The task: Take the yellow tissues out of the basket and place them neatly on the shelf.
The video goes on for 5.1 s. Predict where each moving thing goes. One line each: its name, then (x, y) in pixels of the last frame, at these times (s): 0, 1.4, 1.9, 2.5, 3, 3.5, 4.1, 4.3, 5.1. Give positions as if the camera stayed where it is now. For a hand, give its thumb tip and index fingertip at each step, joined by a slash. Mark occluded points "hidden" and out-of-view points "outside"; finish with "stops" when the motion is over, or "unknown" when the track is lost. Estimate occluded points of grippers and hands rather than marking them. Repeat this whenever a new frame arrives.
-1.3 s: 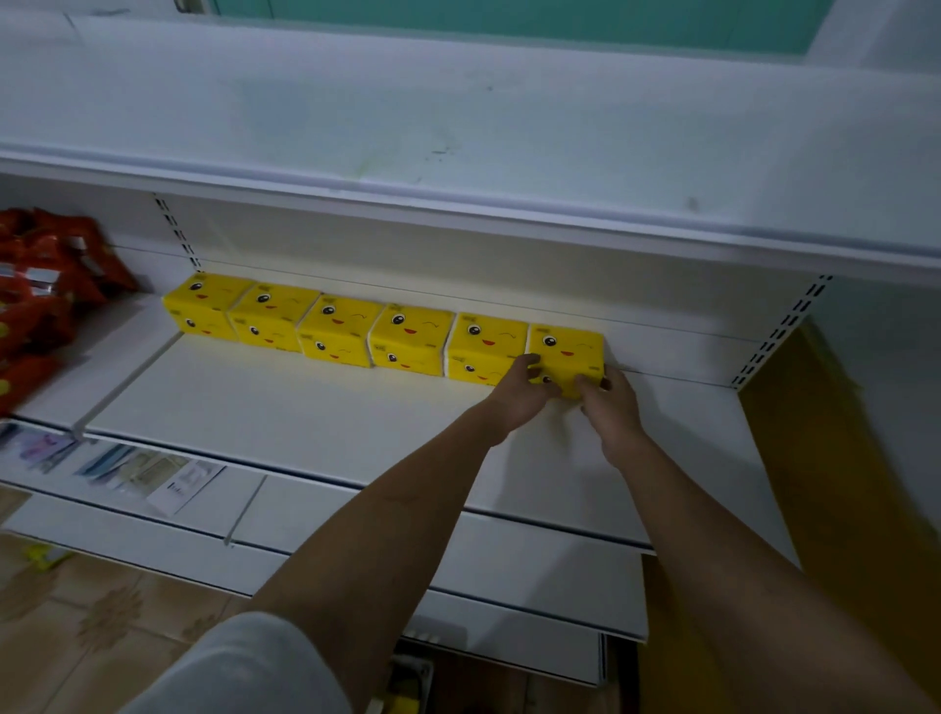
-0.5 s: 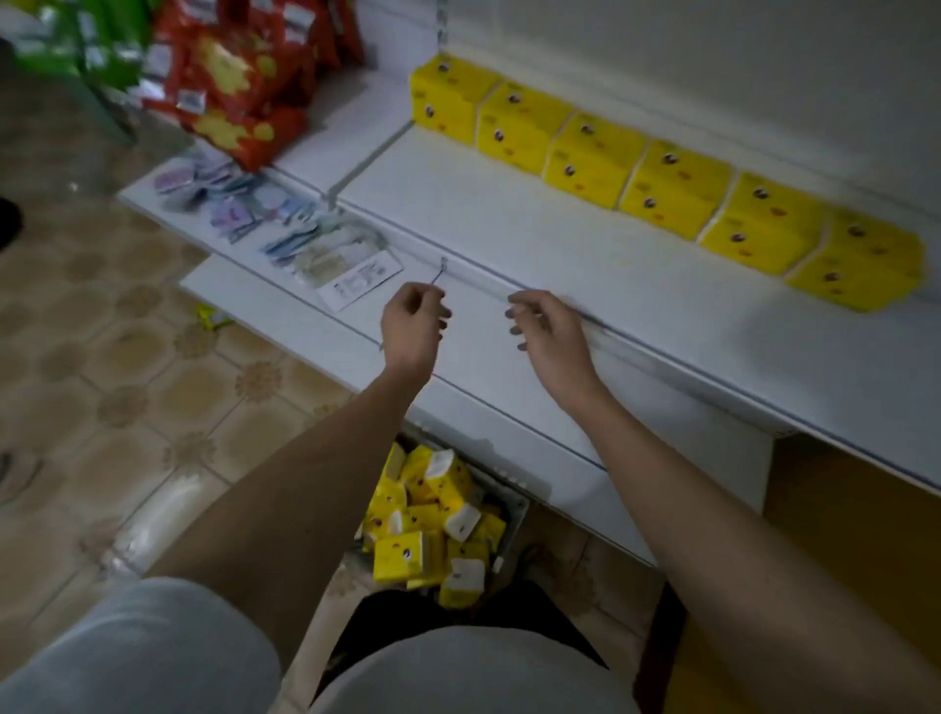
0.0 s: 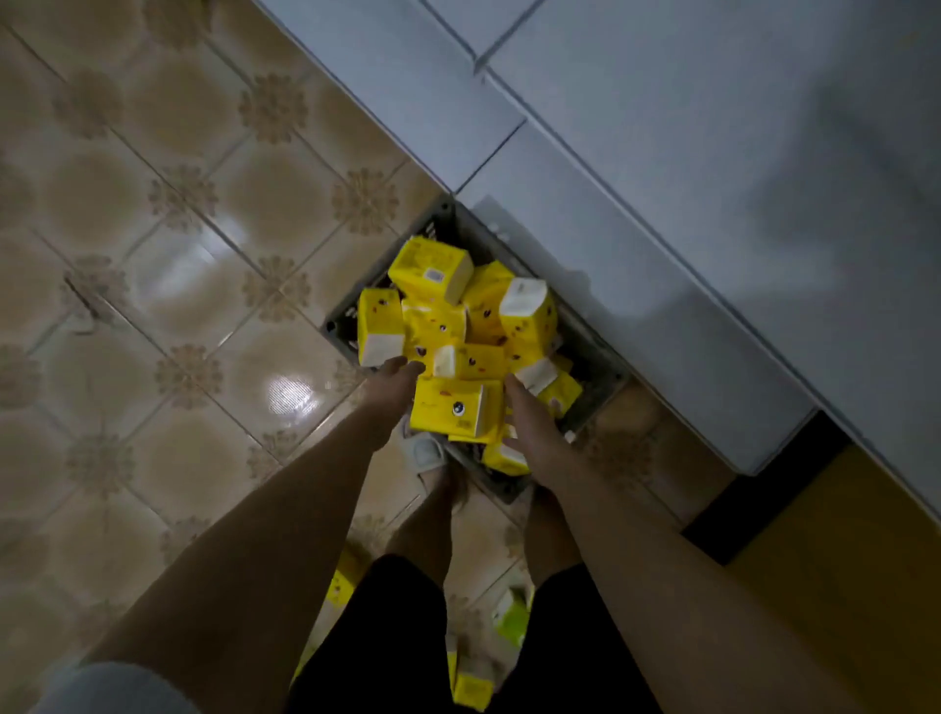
yellow tissue pack: (456, 406) (655, 72) hidden hidden hidden hidden hidden hidden hidden
yellow tissue pack: (429, 271) (429, 271) (429, 271) (429, 271) (429, 271) (429, 271) (440, 264) (435, 275) outside

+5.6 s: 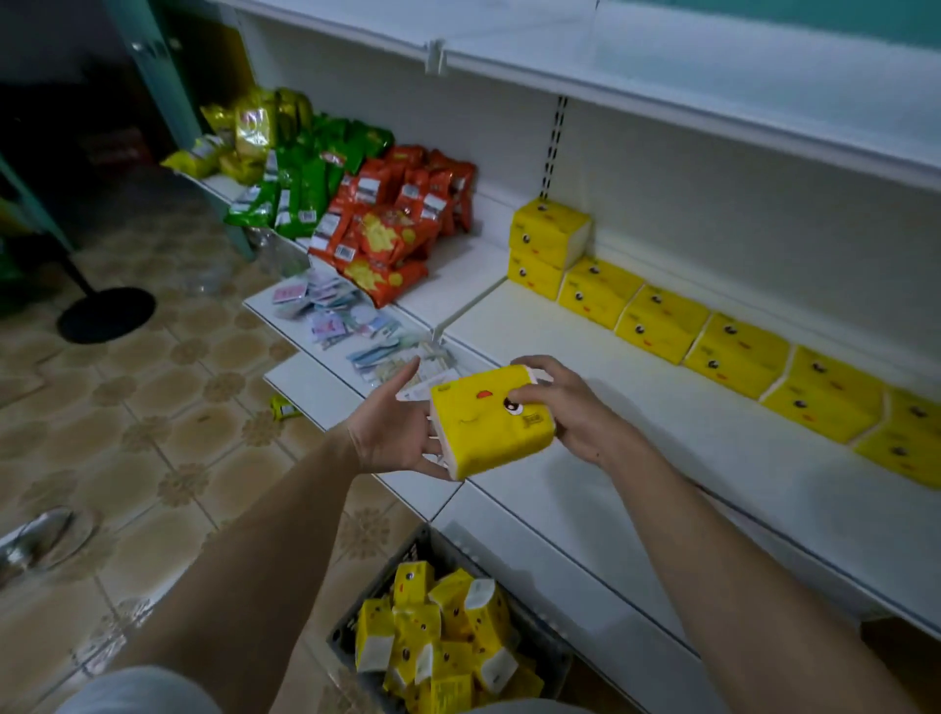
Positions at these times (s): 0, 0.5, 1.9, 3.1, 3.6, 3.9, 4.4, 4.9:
yellow tissue pack: (493, 420) (577, 314) (611, 260) stops
yellow tissue pack: (485, 607) (485, 607) (485, 607) (475, 584) (479, 510) (518, 437) (649, 313) (681, 293)
left hand: (438, 363)/(483, 407) (579, 312)/(575, 325) (381, 426)/(388, 425) (459, 578)/(455, 577) (467, 500)/(471, 503) (485, 443)/(493, 425) (628, 317)/(617, 302) (679, 316)/(671, 296)
right hand: (508, 398)/(505, 364) (585, 295)/(605, 256) (473, 432)/(463, 434) (513, 584)/(501, 578) (496, 507)/(513, 488) (540, 437)/(562, 413) (655, 338)/(688, 297) (698, 318)/(711, 291)

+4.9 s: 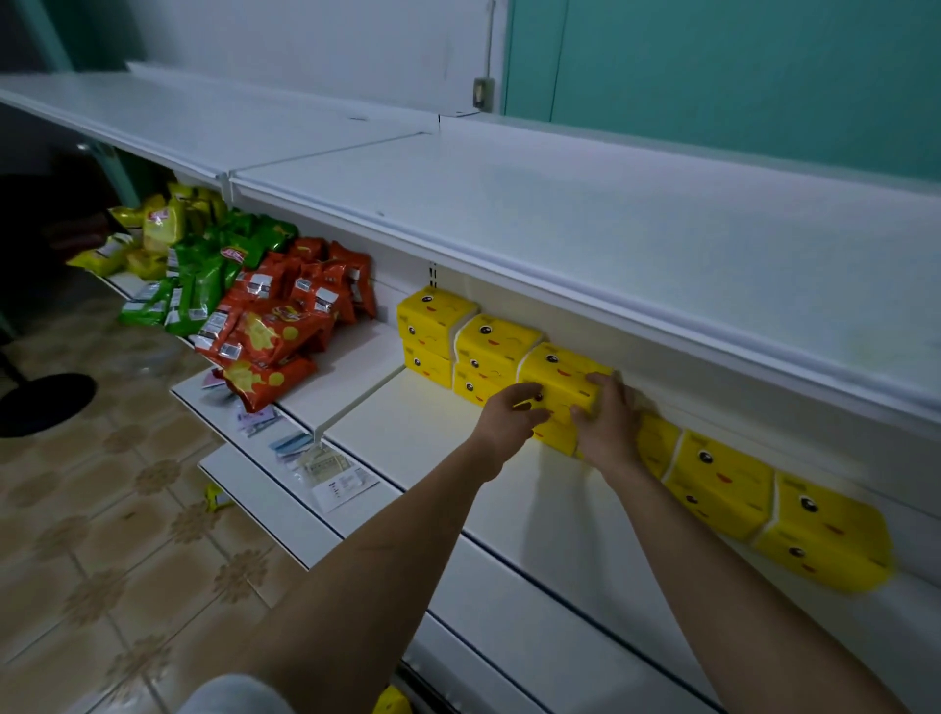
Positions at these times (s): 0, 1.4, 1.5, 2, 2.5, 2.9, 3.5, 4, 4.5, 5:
yellow tissue pack: outside outside outside outside outside outside (340, 579) (623, 448) (642, 408) (641, 410)
left hand: (546, 415)/(542, 392) outside outside outside outside outside (323, 553)/(343, 545) (585, 468)/(564, 443) (621, 443)/(605, 416) (467, 435)/(482, 423)
right hand: (573, 413)/(585, 383) outside outside outside outside outside/(300, 683) (311, 633)/(336, 555) (603, 484)/(642, 441) (638, 433)/(660, 399) (654, 437)/(649, 428)

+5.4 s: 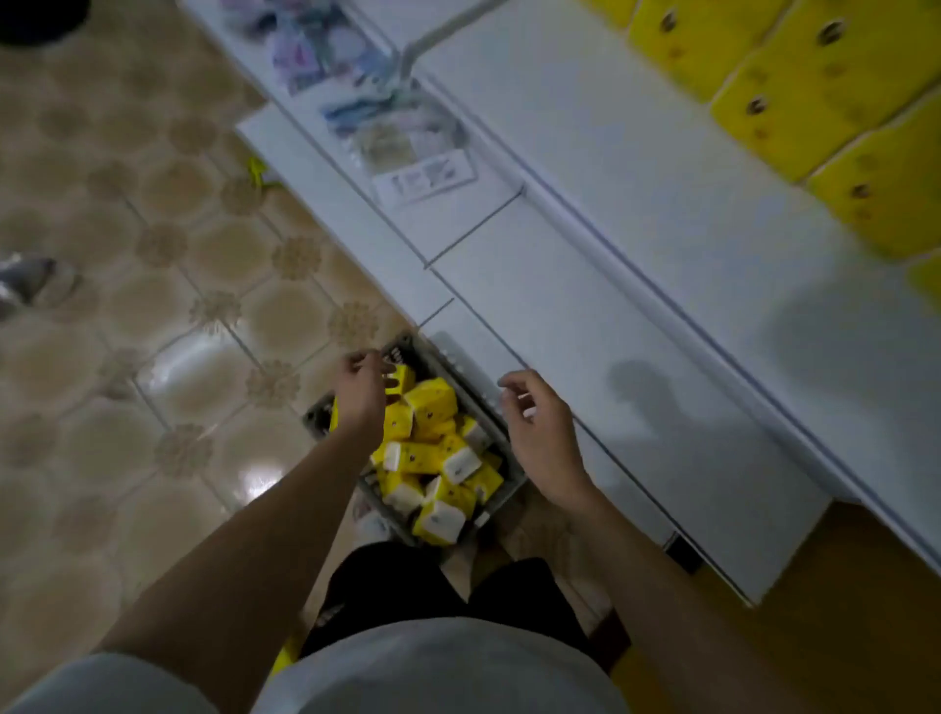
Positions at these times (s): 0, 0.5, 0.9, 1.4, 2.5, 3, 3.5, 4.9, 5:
yellow tissue pack: (459, 459) (459, 459) (459, 461) (445, 458) (660, 330) outside outside hidden hidden
left hand: (374, 356)/(378, 360) (441, 466)/(439, 470) (449, 464)/(444, 473) (436, 461)/(426, 442) (669, 303)/(695, 274) outside outside (425, 513)/(409, 504) (431, 517)/(414, 507)
right hand: (506, 392)/(498, 387) (464, 452)/(476, 455) (459, 462)/(480, 465) (451, 445)/(470, 442) (718, 383)/(802, 325) outside outside (463, 520)/(461, 531) (454, 522)/(454, 533)

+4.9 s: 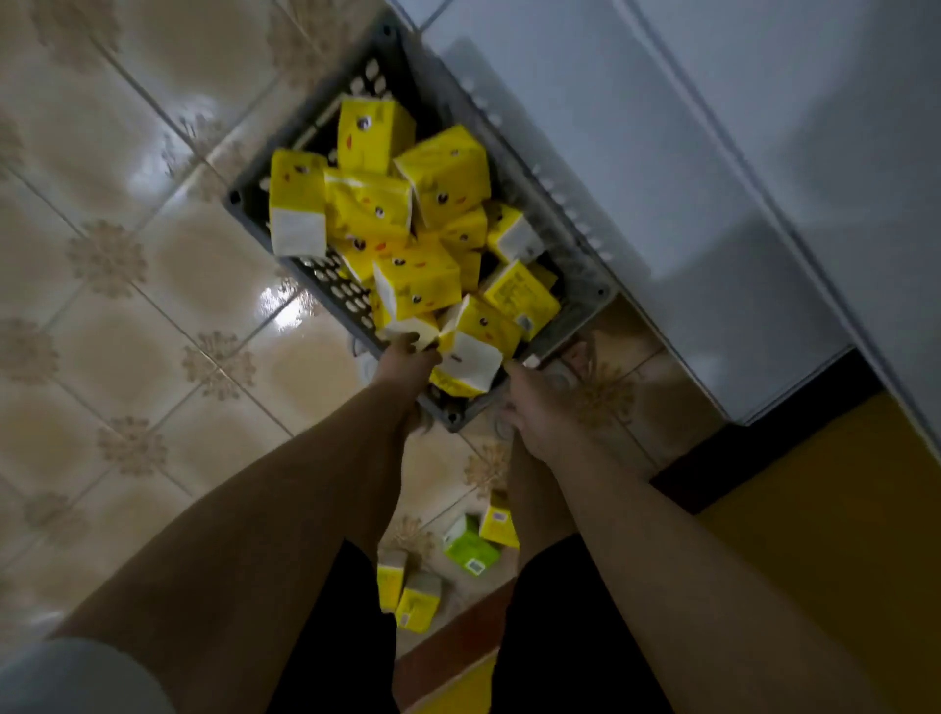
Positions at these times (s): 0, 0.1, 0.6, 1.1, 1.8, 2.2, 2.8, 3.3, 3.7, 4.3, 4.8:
yellow tissue pack: (473, 349) (471, 349) (423, 366) (383, 314) hidden hidden hidden hidden hidden hidden hidden
left hand: (438, 355)/(414, 338) (448, 358)/(423, 342) (443, 338)/(407, 346) (265, 194)/(391, 267) unknown
right hand: (499, 367)/(495, 381) (485, 366)/(484, 380) (448, 378)/(438, 349) (616, 299)/(511, 236) unknown

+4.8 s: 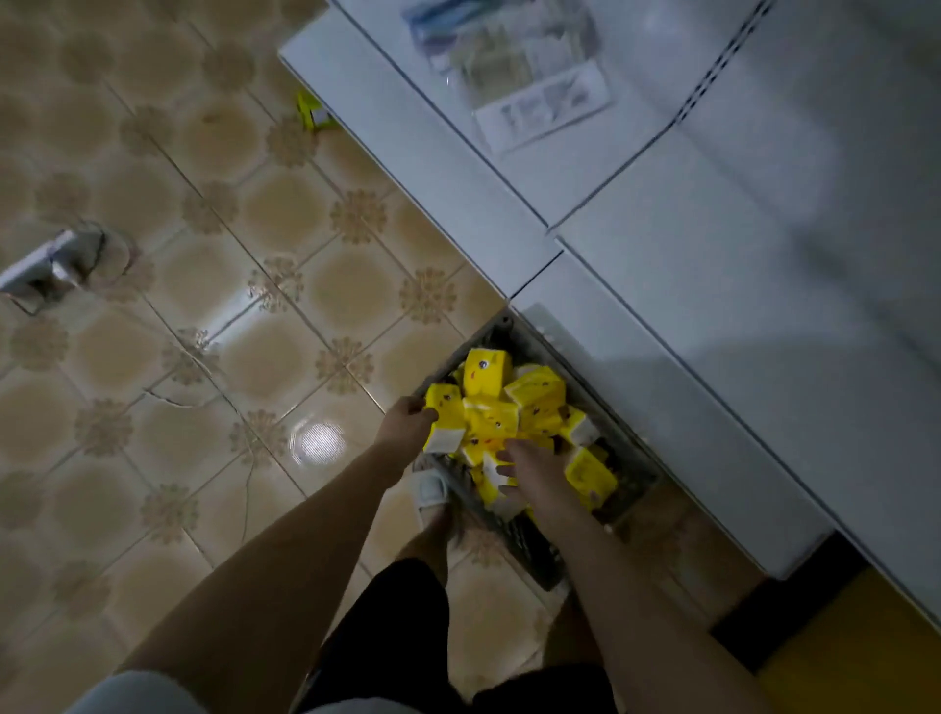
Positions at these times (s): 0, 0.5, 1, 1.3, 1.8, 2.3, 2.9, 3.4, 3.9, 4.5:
yellow tissue pack: (444, 418) (441, 416) (432, 429) (490, 415) (688, 482) outside hidden outside outside outside
left hand: (434, 416)/(429, 410) (449, 421)/(438, 420) (437, 431)/(425, 440) (483, 447)/(487, 444) (658, 496)/(646, 412) unknown
right hand: (501, 444)/(492, 450) (445, 452)/(450, 436) (442, 468)/(437, 442) (510, 451)/(535, 439) (853, 635)/(881, 560) unknown

